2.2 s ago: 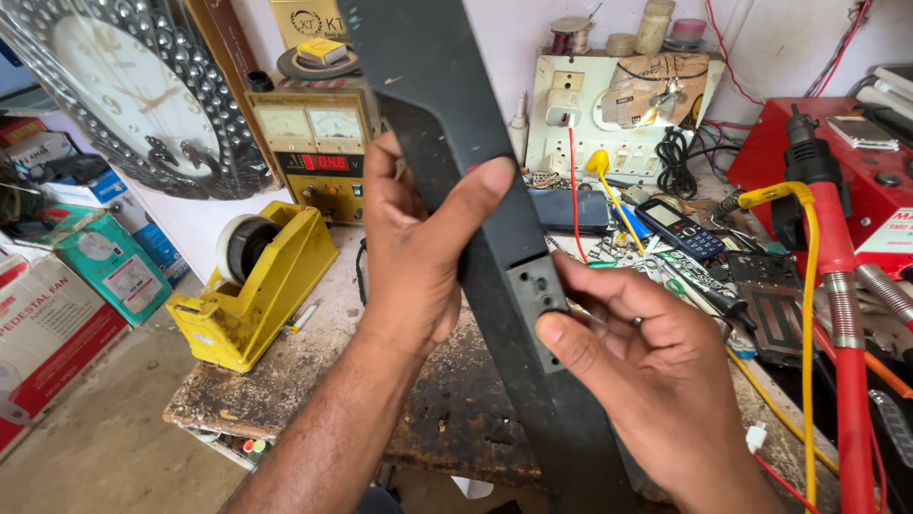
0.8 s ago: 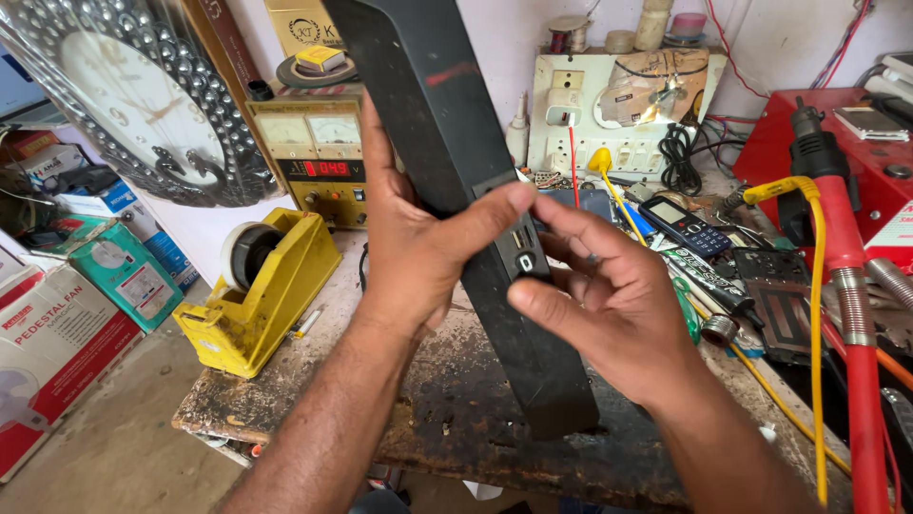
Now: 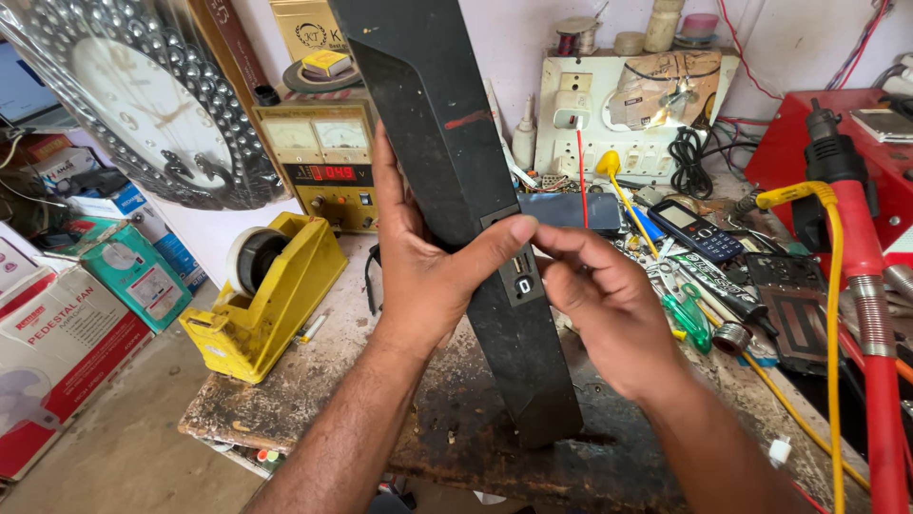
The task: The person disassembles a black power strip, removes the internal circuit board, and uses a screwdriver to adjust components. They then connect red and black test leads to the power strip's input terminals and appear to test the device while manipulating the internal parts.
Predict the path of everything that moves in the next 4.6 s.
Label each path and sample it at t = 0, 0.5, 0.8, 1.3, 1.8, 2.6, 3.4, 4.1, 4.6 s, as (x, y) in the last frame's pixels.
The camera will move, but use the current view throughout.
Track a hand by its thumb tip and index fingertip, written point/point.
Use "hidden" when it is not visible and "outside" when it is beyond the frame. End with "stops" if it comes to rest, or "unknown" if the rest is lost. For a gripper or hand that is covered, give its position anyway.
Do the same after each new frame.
long black soundbar-like device (power strip): (492, 243) (507, 250) (485, 298) (462, 381) (453, 314) (464, 394) (489, 381) (471, 382) (478, 373)
green-handled screwdriver: (690, 311) (690, 311) (690, 311) (690, 311) (690, 311) (690, 311) (690, 311) (643, 260) (508, 318)
left hand: (523, 225)/(400, 109) (530, 235)/(452, 124) (494, 266)/(489, 189) (496, 378)/(522, 288) (486, 316)/(531, 227) (462, 424)/(543, 359) (490, 406)/(543, 357) (472, 414)/(456, 376) (486, 392)/(471, 355)
right hand: (547, 273)/(535, 232) (559, 279)/(549, 243) (549, 331)/(531, 301) (735, 369)/(737, 349) (531, 398)/(511, 377) (666, 315)/(662, 301) (710, 292)/(706, 279) (667, 249)/(677, 208) (517, 311)/(516, 273)

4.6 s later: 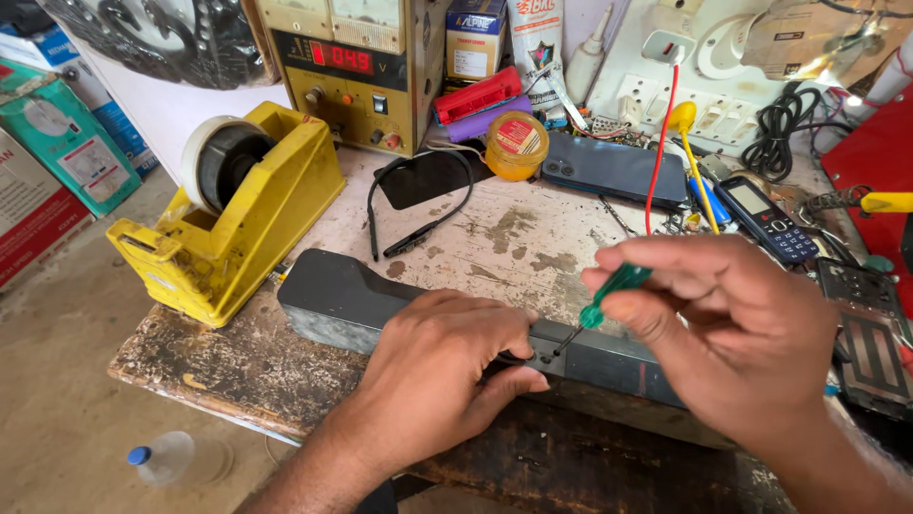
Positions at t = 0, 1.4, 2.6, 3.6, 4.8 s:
long black soundbar-like device (power strip): (535, 360) (518, 349) (511, 376) (464, 424) (599, 365)
green-handled screwdriver: (599, 304) (587, 315) (719, 390) (769, 408) (707, 252)
small round metal tin: hidden hidden hidden (722, 394) (573, 285)
left hand: (543, 385)/(528, 335) (508, 384)/(485, 330) (503, 417)/(491, 305) (455, 468)/(408, 443) (577, 379)/(559, 321)
right hand: (619, 299)/(631, 248) (585, 343)/(560, 232) (707, 397)/(765, 346) (723, 431)/(698, 349) (668, 269)/(680, 217)

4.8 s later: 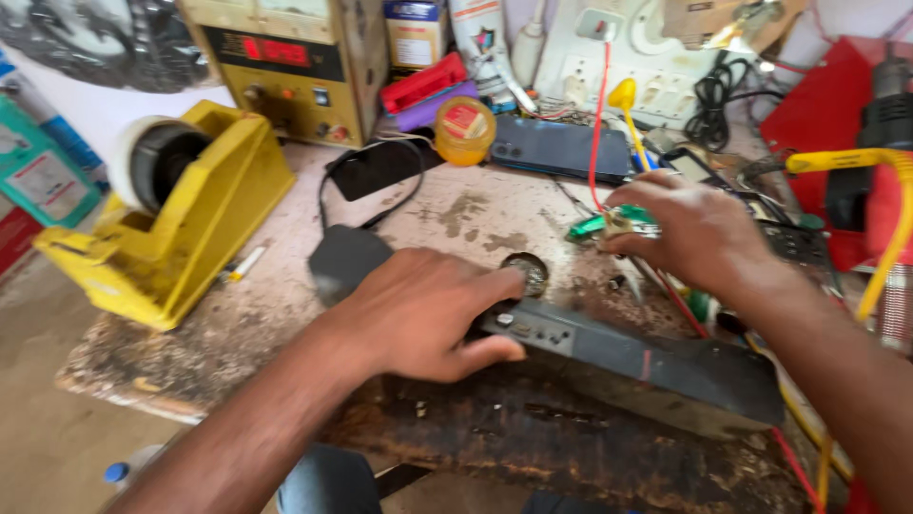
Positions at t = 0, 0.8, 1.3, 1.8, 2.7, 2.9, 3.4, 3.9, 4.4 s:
long black soundbar-like device (power strip): (535, 340) (537, 324) (530, 321) (532, 322) (524, 321) (525, 318) (503, 324) (501, 329) (502, 340)
green-handled screwdriver: (635, 226) (550, 228) (515, 247) (528, 247) (791, 269) (770, 281) (709, 260) hidden hidden
left hand: (514, 355)/(497, 302) (507, 355)/(485, 284) (502, 351)/(480, 283) (506, 349)/(491, 286) (504, 337)/(491, 308) (510, 336)/(505, 298) (497, 328)/(496, 296) (471, 320)/(487, 292) (469, 329)/(488, 316)
right hand: (605, 245)/(612, 195) (526, 259)/(529, 179) (510, 270)/(491, 199) (506, 278)/(491, 202) (764, 271)/(808, 275) (739, 280)/(782, 281) (713, 259)/(736, 252) (684, 232)/(652, 213) (636, 248)/(626, 217)

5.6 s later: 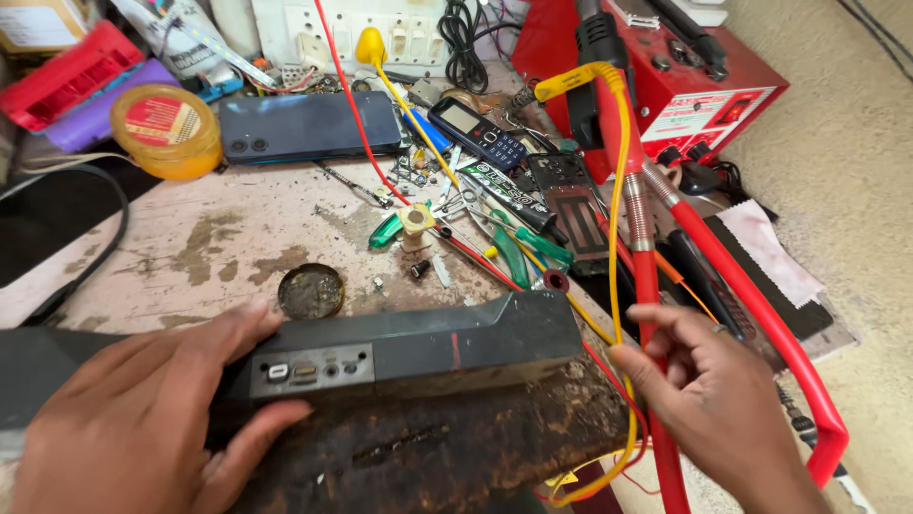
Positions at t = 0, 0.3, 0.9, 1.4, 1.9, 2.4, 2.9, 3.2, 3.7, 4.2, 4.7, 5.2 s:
long black soundbar-like device (power strip): (307, 364) (300, 351) (300, 351) (300, 351) (300, 351) (336, 343) (329, 341) (326, 339) (317, 337) (346, 341) (348, 355) (375, 326)
red charging cable with white plug: (492, 271) (614, 377) (638, 181) outside (479, 28) outside outside (285, 14) (322, 380) (533, 329) stops
left hand: (293, 406)/(242, 305) (314, 407)/(261, 307) (621, 438)/(619, 441) (451, 106)/(520, 130) (380, 166)/(383, 122) (284, 404)/(238, 338) (277, 409)/(184, 331) (279, 406)/(184, 325) (281, 399)/(190, 316) (290, 398)/(260, 317) (302, 404)/(284, 309) (342, 387)/(305, 315)
right hand: (621, 354)/(639, 325) (631, 416)/(647, 410) (713, 95)/(676, 120) (519, 330)/(500, 320) (467, 360)/(450, 356) (310, 308)/(300, 302) (334, 309)/(342, 307) (318, 320)/(324, 308) (278, 358)/(296, 330) (353, 365)/(347, 273) (428, 485)/(434, 401) (314, 468)/(344, 393)

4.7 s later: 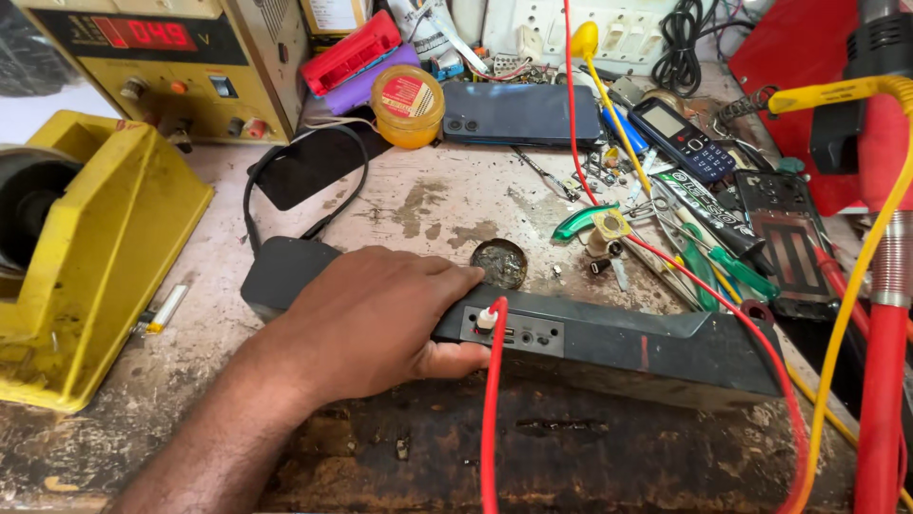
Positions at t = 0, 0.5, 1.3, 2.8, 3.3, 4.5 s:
long black soundbar-like device (power strip): (506, 336) (538, 322) (524, 313) stops
left hand: (487, 368)/(478, 278) (522, 364)/(494, 288) (516, 350)/(501, 264) (490, 335)/(447, 243) (489, 340)/(456, 258) (491, 341)/(462, 260)
right hand: (585, 486)/(609, 407) (509, 430)/(547, 371) (547, 360)/(554, 280) (547, 360)/(557, 276) (566, 355)/(590, 302) (578, 359)/(576, 313)

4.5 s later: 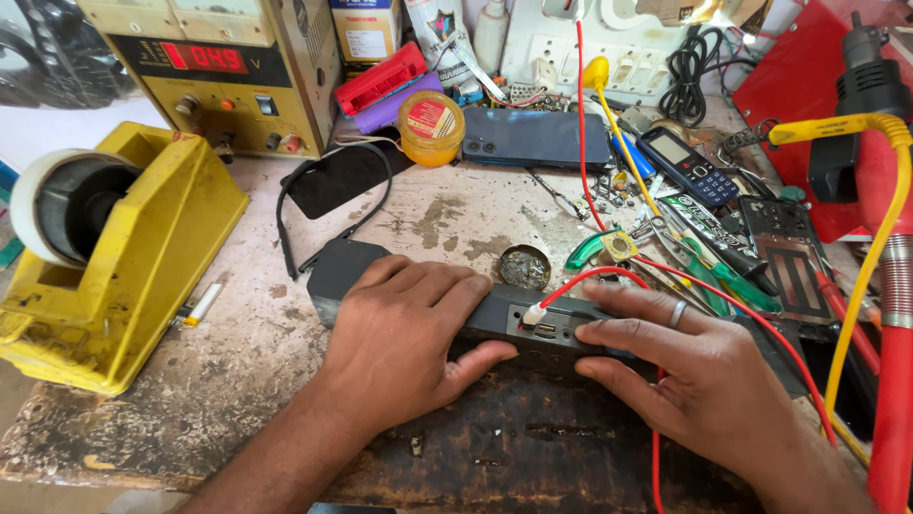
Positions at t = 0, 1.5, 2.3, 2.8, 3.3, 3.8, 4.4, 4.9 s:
long black soundbar-like device (power strip): (542, 328) (543, 325) (518, 261) (485, 249) (435, 253) (431, 249) (422, 245) (422, 255)
red charging cable with white plug: (806, 378) (806, 378) (703, 387) (551, 397) (381, 387) (430, 365) (435, 334) (578, 382)
left hand: (508, 356)/(482, 279) (521, 367)/(478, 309) (516, 275)/(507, 249) (470, 216)/(480, 202) (419, 213)/(451, 187) (418, 218)/(438, 195) (402, 205)/(421, 199) (410, 220)/(432, 213)
right hand: (590, 376)/(589, 331) (547, 379)/(560, 285) (527, 302)/(524, 246) (486, 327)/(524, 222) (480, 347)/(467, 260) (525, 459)/(516, 408) (633, 487)/(639, 469) (743, 387)/(716, 364)

